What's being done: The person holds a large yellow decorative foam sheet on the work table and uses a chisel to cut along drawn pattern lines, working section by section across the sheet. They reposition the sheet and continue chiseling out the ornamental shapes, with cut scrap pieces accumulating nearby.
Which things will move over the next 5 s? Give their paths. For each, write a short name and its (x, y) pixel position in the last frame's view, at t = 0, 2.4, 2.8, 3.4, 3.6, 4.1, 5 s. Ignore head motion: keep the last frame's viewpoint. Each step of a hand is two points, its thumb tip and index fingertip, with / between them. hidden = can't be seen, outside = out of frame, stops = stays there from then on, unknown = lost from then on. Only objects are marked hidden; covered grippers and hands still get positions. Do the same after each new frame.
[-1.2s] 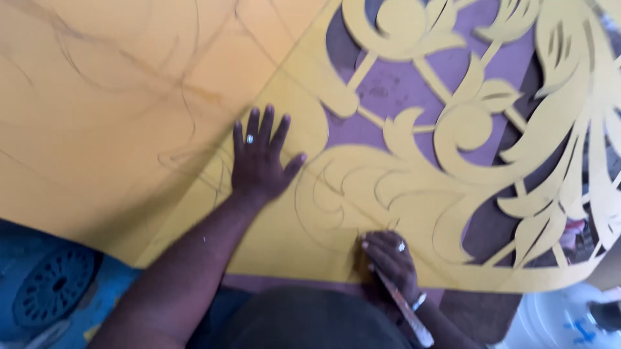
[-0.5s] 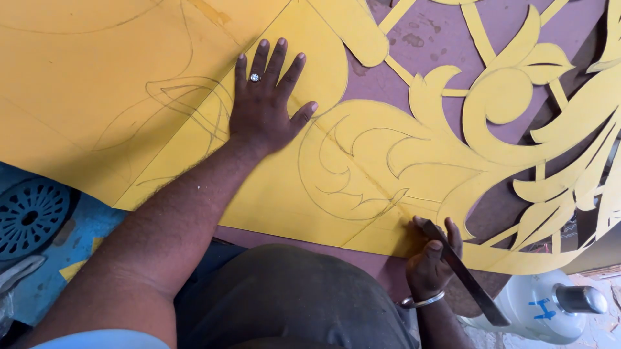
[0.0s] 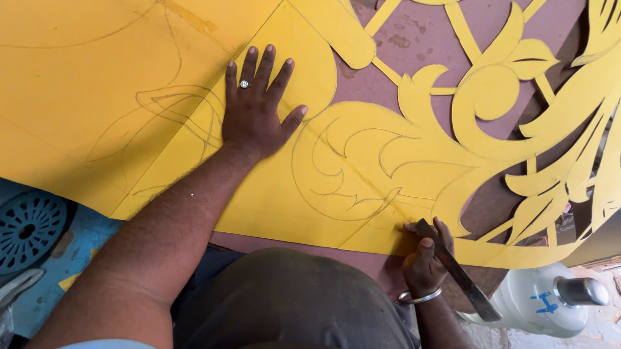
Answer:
large yellow foam sheet with ornamental cutouts: (309, 78) (299, 32) (299, 20) (297, 70) (293, 83) (265, 131) (265, 131)
flat metal chisel: (457, 270) hidden (617, 281) outside (588, 331) (428, 223) (417, 184)
left hand: (302, 109)/(289, 58) (311, 106)/(295, 54) (337, 113)/(337, 63) (365, 168)/(390, 128) (367, 169)/(390, 129) (364, 171)/(386, 130) (363, 177)/(381, 129)

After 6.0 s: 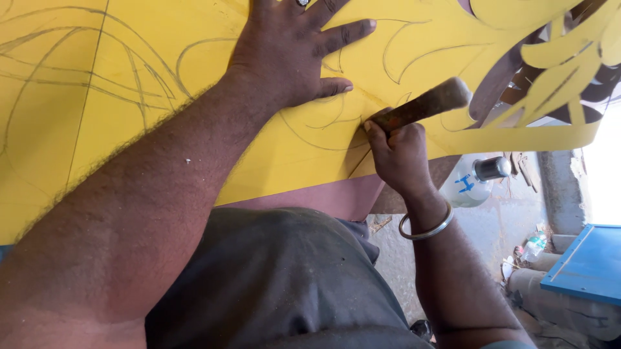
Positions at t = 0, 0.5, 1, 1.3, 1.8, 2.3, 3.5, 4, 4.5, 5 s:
large yellow foam sheet with ornamental cutouts: (204, 44) (204, 44) (204, 44) (204, 44) (204, 44) (232, 5) (244, 7) stops
flat metal chisel: (419, 108) (440, 132) (440, 127) (433, 126) (424, 114) (519, 205) (459, 151) (449, 149) (449, 148) (464, 122)
left hand: (344, 88)/(366, 19) (347, 92)/(367, 25) (350, 94)/(372, 24) (352, 95)/(371, 27) (352, 92)/(372, 29) (355, 93)/(374, 31) (381, 107)/(409, 59) (379, 107)/(404, 59) stops
right hand: (369, 125)/(371, 129) (379, 130)/(375, 137) (383, 122)/(378, 125) (380, 122)/(375, 124) (373, 126)/(373, 138) (508, 164)/(489, 158) (417, 124)/(407, 131) (408, 121)/(387, 133) (407, 121)/(389, 130) (407, 112)/(393, 128)

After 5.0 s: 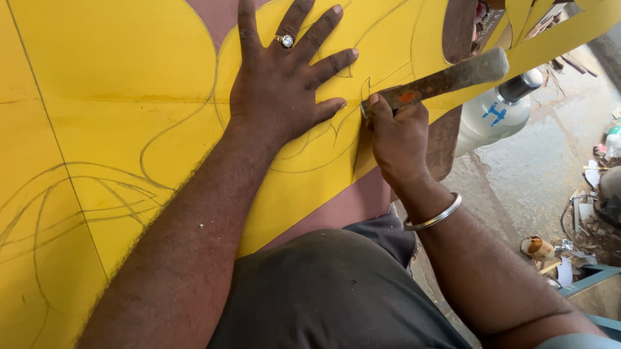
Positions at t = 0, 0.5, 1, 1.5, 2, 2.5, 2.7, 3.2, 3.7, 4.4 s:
flat metal chisel: (435, 85) (438, 94) (434, 76) (429, 84) (425, 93) (425, 99) (423, 105) (419, 113) (408, 123) (405, 122)
right hand: (374, 97)/(367, 117) (378, 99)/(372, 122) (374, 93)/(372, 114) (367, 97)/(364, 115) (367, 103)/(366, 129) (365, 104)/(359, 128) (364, 105)/(357, 123) (363, 109)/(355, 127) (356, 116)/(346, 133) (352, 120)/(342, 140)

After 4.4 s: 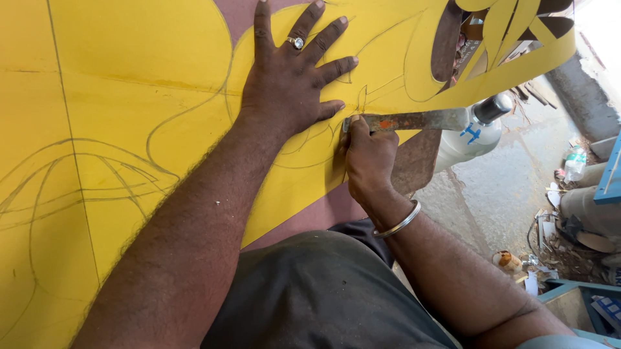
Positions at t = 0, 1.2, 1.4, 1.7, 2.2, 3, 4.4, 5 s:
flat metal chisel: (406, 121) (390, 124) (392, 123) (424, 118) (422, 115) (415, 120) (398, 116) (425, 120)
right hand: (355, 119)/(345, 138) (341, 132)/(339, 143) (343, 131)/(343, 145) (374, 111)/(362, 129) (373, 110)/(360, 126) (364, 116)/(352, 134) (347, 127)/(344, 149) (385, 112)/(368, 130)

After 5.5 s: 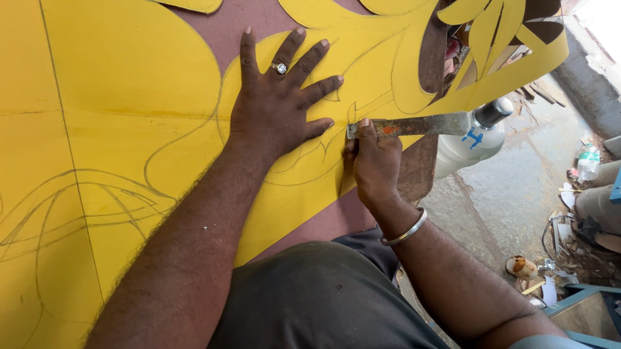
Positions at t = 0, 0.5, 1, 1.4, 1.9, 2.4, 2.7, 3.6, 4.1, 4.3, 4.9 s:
flat metal chisel: (408, 127) (407, 127) (407, 128) (402, 125) (401, 129) (398, 130) (393, 133) (399, 141) (407, 135) (407, 135) (400, 132)
right hand: (365, 121)/(351, 142) (365, 122)/(350, 141) (363, 122)/(349, 141) (358, 123)/(347, 137) (354, 126)/(342, 143) (351, 126)/(339, 146) (347, 131)/(335, 151) (350, 137)/(340, 154) (364, 126)/(347, 145) (362, 127)/(346, 147) (355, 129)/(343, 147)

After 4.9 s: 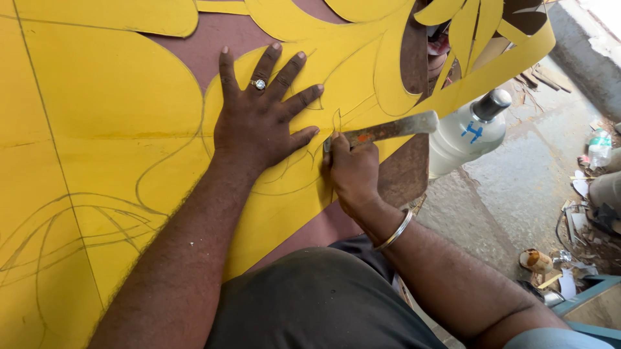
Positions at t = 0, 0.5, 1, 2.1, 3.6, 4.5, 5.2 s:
large yellow foam sheet with ornamental cutouts: (167, 111) (163, 104) (153, 88) (112, 110) (113, 189) stops
flat metal chisel: (381, 132) (366, 136) (369, 152) (390, 177) (282, 99) (294, 103) (313, 113)
left hand: (318, 133)/(314, 86) (312, 131)/(312, 85) (306, 132)/(304, 92) (255, 156)/(232, 93) (245, 143)/(208, 83) (245, 141)/(213, 82) (247, 140)/(217, 82)
right hand: (337, 135)/(327, 154) (320, 148)/(317, 163) (325, 156)/(317, 170) (341, 170)/(337, 168) (263, 140)/(267, 138) (269, 141)/(276, 143) (280, 146)/(288, 148)

